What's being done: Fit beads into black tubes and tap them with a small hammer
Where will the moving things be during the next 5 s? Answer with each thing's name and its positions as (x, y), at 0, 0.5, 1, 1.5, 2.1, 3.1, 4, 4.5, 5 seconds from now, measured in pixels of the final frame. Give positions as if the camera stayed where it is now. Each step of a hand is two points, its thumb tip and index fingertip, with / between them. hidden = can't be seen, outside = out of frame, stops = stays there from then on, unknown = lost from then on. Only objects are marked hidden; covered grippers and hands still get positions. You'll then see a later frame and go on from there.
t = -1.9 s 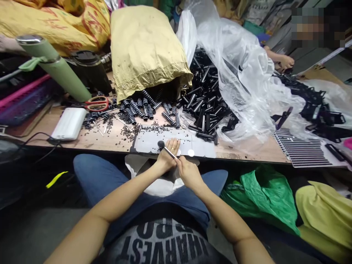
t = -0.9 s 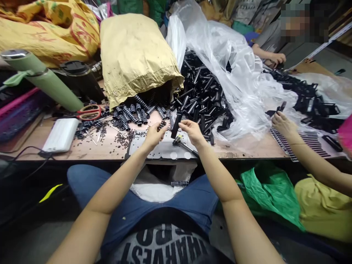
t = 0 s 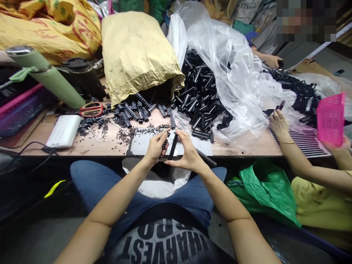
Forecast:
small hammer: (200, 154) (200, 154) (200, 154) (200, 154) (200, 154) (182, 145) (191, 141) (201, 149) (201, 149)
black beaded tube: (164, 146) (164, 152) (166, 154) (163, 154) (170, 140) (164, 141) (167, 164) hidden hidden
smooth black tube: (173, 146) (169, 149) (169, 149) (167, 150) (173, 138) (170, 140) hidden hidden hidden
black beaded tube: hidden hidden hidden hidden hidden hidden hidden (147, 108) (161, 141)
left hand: (168, 133)/(170, 129) (170, 136)/(172, 136) (172, 136)/(174, 138) (169, 137)/(171, 139) (166, 144)/(172, 136) (163, 145)/(169, 138) (168, 140)/(167, 134) (153, 113)/(151, 109) (172, 133)/(166, 135)
right hand: (165, 163)/(173, 130) (162, 168)/(169, 133) (164, 167)/(170, 133) (161, 164)/(167, 135) (178, 148)/(182, 136) (186, 147)/(186, 152) (192, 144)/(193, 148) (192, 121)/(192, 118) (177, 137)/(171, 136)

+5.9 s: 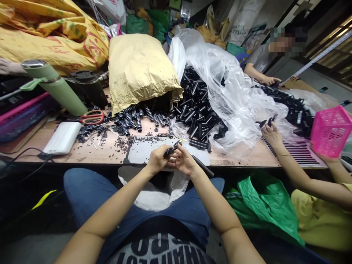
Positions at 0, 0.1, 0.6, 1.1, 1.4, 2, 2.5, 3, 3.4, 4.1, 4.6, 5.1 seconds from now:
small hammer: (197, 161) (197, 161) (197, 161) (197, 161) (197, 161) (197, 161) (197, 161) (197, 161) (194, 154) (162, 161) (195, 155) (199, 154)
black beaded tube: (168, 153) (170, 154) (161, 152) (161, 153) (165, 158) (170, 163) (168, 164) (166, 156) (162, 153) (166, 166) (170, 177) hidden
smooth black tube: (176, 146) (176, 146) (181, 157) (176, 159) (180, 162) (175, 161) (171, 163) (170, 156) (170, 151) hidden hidden hidden
left hand: (170, 153)/(172, 151) (171, 154)/(173, 152) (166, 144)/(169, 140) (166, 142)/(167, 143) (172, 148)/(170, 147) (179, 149)/(178, 151) (176, 151)/(174, 151) (169, 156)/(168, 149) (164, 156)/(168, 151) (170, 159)/(170, 148) (172, 163)/(171, 158) (171, 133)/(168, 132)
right hand: (177, 143)/(170, 152) (179, 142)/(171, 153) (172, 168)/(183, 145) (167, 173)/(180, 144) (170, 175)/(184, 146) (164, 176)/(178, 146) (164, 177)/(174, 147) (163, 161)/(171, 146) (189, 152)/(191, 153) (163, 160)/(165, 162) (190, 150)/(193, 152) (186, 146)/(188, 146)

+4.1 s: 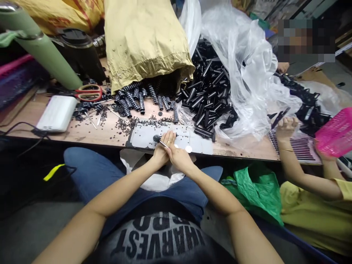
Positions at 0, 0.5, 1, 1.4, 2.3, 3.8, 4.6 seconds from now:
small hammer: (168, 149) (200, 144) (205, 144) (193, 136) (193, 136) (201, 144) (174, 138)
black beaded tube: (170, 153) (173, 164) hidden hidden hidden hidden hidden
black beaded tube: hidden hidden (174, 110) (161, 132) (169, 130) (165, 137) (159, 137)
smooth black tube: hidden hidden hidden hidden (178, 130) (173, 137) hidden
left hand: (174, 147)/(175, 135) (176, 151)/(176, 145) (177, 119)/(173, 117) (169, 130)/(164, 130) (178, 131)/(173, 129) (167, 140)/(172, 136) (177, 147)/(173, 132)
right hand: (168, 147)/(169, 149) (195, 139)/(198, 141) (192, 134)/(194, 134) (191, 109)/(189, 108) (172, 139)/(182, 115) (195, 144)/(198, 141) (181, 148)/(177, 149)

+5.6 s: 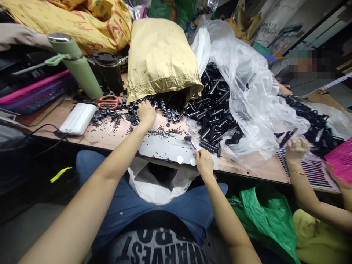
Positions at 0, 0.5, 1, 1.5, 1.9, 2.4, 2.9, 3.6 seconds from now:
small hammer: (195, 149) (211, 155) (211, 155) (211, 155) (211, 155) (211, 155) (211, 155) (202, 158)
black beaded tube: hidden (166, 128) (172, 149) (174, 145) (171, 152) (172, 159) (177, 154) (174, 149)
smooth black tube: hidden (202, 120) (182, 146) (187, 157) (182, 157) (178, 154) (181, 150) (182, 149)
left hand: (154, 108)/(148, 104) (163, 133)/(161, 123) (184, 150)/(180, 153) (176, 146)/(178, 140) (178, 140)/(180, 137) (181, 144)/(181, 145) (179, 154)/(182, 145) (180, 154)/(181, 145)
right hand: (196, 150)/(197, 154) (201, 123)/(206, 120) (179, 152)/(186, 136) (178, 167)/(192, 144) (171, 177)/(187, 140) (167, 172)/(182, 141) (178, 157)/(184, 143) (201, 167)/(199, 171)

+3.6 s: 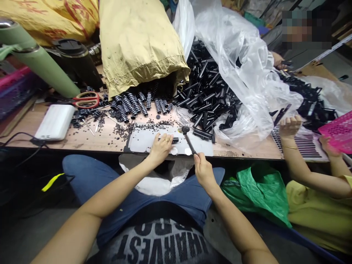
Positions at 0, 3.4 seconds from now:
small hammer: (191, 147) (175, 131)
left hand: (173, 146)/(174, 136) outside
right hand: (195, 156)/(193, 160) (155, 136)/(158, 130)

